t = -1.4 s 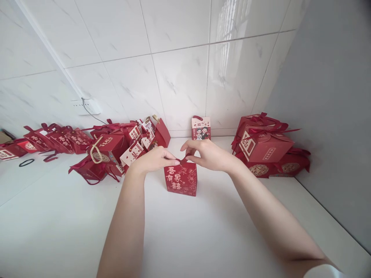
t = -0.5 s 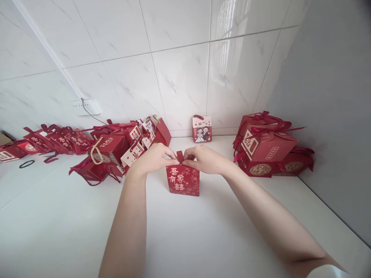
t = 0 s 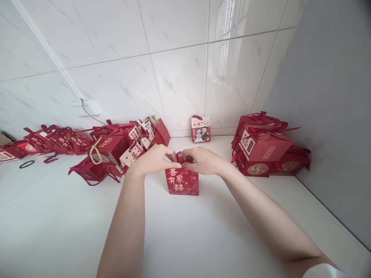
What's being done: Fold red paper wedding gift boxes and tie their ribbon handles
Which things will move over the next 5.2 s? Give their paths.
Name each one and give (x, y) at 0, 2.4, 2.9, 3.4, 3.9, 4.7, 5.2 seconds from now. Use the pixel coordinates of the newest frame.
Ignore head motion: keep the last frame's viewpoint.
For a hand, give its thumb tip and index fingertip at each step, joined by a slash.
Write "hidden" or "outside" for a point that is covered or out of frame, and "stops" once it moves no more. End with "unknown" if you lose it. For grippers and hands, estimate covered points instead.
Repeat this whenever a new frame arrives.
red triangular gift box with floral print and ribbon loop: (182, 178) (184, 177) (182, 178) (184, 179) (184, 176) (188, 170) (195, 175)
left hand: (180, 164)/(176, 167) (182, 161)/(180, 165) (177, 161)/(176, 168) (180, 165)/(176, 168) (181, 163)/(178, 166) (186, 159)/(184, 141) (201, 172)/(192, 134)
right hand: (186, 164)/(185, 166) (212, 193)/(205, 192) (192, 161)/(188, 164) (189, 164)/(191, 164) (189, 160)/(192, 163) (197, 153)/(187, 151) (196, 153)/(195, 154)

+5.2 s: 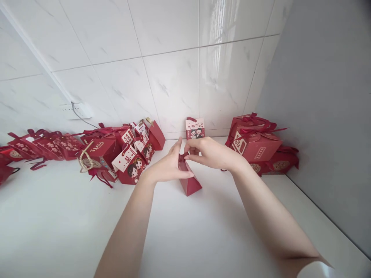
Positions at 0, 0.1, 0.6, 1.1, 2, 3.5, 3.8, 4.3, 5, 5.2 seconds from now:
red triangular gift box with floral print and ribbon loop: (189, 178) (191, 179) (185, 174) (180, 178) (179, 181) (177, 177) stops
left hand: (195, 175)/(185, 137) (192, 181)/(182, 135) (180, 170)/(184, 148) (180, 159)/(184, 161) (185, 171)/(178, 172) (176, 167)/(165, 169) (166, 173)/(165, 165) (164, 156)/(168, 153) (163, 159)/(166, 160) (163, 157)/(168, 158)
right hand: (189, 156)/(189, 157) (187, 153)/(188, 155) (195, 151)/(193, 154) (199, 161)/(189, 162) (191, 167)/(187, 166) (175, 152)/(172, 152) (178, 159)/(166, 155) (174, 160)/(170, 161) (178, 161)/(173, 164) (179, 161)/(174, 163)

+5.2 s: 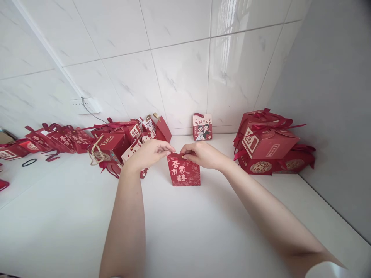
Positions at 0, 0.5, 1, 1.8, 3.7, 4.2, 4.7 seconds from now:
red triangular gift box with floral print and ribbon loop: (184, 170) (185, 170) (186, 165) (183, 160) (187, 155) (193, 155) (194, 157)
left hand: (172, 151)/(177, 152) (178, 147)/(184, 143) unknown
right hand: (187, 155)/(182, 158) (189, 156)/(185, 157) (186, 148)/(189, 134) (193, 161)/(190, 160) unknown

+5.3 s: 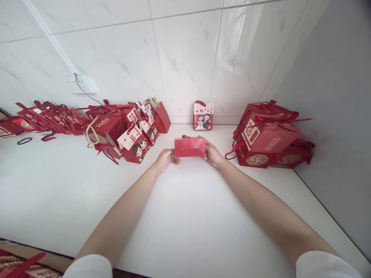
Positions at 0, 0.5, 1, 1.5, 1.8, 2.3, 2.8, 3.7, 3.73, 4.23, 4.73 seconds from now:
red triangular gift box with floral print and ribbon loop: (190, 147) (190, 146) (192, 140) (184, 140) (187, 144) (187, 142) stops
left hand: (175, 151)/(177, 157) (176, 150)/(178, 158) (178, 146)/(179, 146) (185, 153)/(175, 137) (182, 151)/(182, 139) (181, 149)/(184, 138) (178, 146)/(182, 141) (173, 142)/(175, 137) (173, 142)/(175, 137) (171, 142)/(175, 141) (172, 142)/(176, 140)
right hand: (200, 147)/(198, 137) (199, 146)/(198, 137) (205, 139)/(207, 132) (192, 150)/(190, 137) (192, 152)/(189, 137) (194, 148)/(189, 137) (189, 154)/(192, 136) (196, 144)/(191, 141) (196, 144)/(191, 141) stops

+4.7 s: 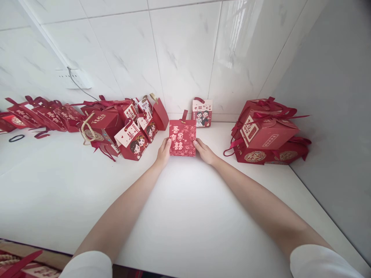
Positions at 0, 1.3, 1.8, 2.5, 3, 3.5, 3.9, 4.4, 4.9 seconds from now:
red triangular gift box with floral print and ribbon loop: (183, 138) (182, 141) (181, 140) (189, 138) (189, 138) (184, 144) (180, 139) (177, 137) (174, 136)
left hand: (170, 139)/(174, 138) (178, 145)/(176, 135) (174, 143)/(179, 134) (174, 145)/(178, 134) (177, 147)/(178, 135) (170, 138)/(176, 134) (172, 140)/(177, 137) (167, 137)/(168, 134) (154, 135)/(163, 132)
right hand: (194, 141)/(189, 141) (188, 150)/(192, 132) (187, 150)/(188, 134) (206, 133)/(184, 142) (203, 135)/(185, 142) (184, 165)/(181, 145) (184, 158)/(181, 150) (196, 144)/(207, 124) (197, 146)/(196, 137)

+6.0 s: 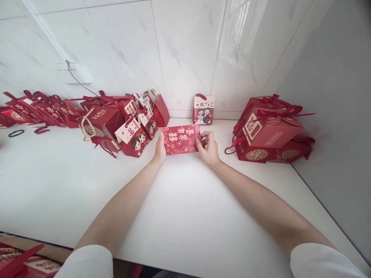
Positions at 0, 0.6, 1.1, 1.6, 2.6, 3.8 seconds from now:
right hand: (198, 141)/(202, 136) (197, 139)/(201, 138) (197, 138)/(202, 142) (197, 140)/(201, 145) (199, 139)/(203, 138) (197, 141)/(201, 133)

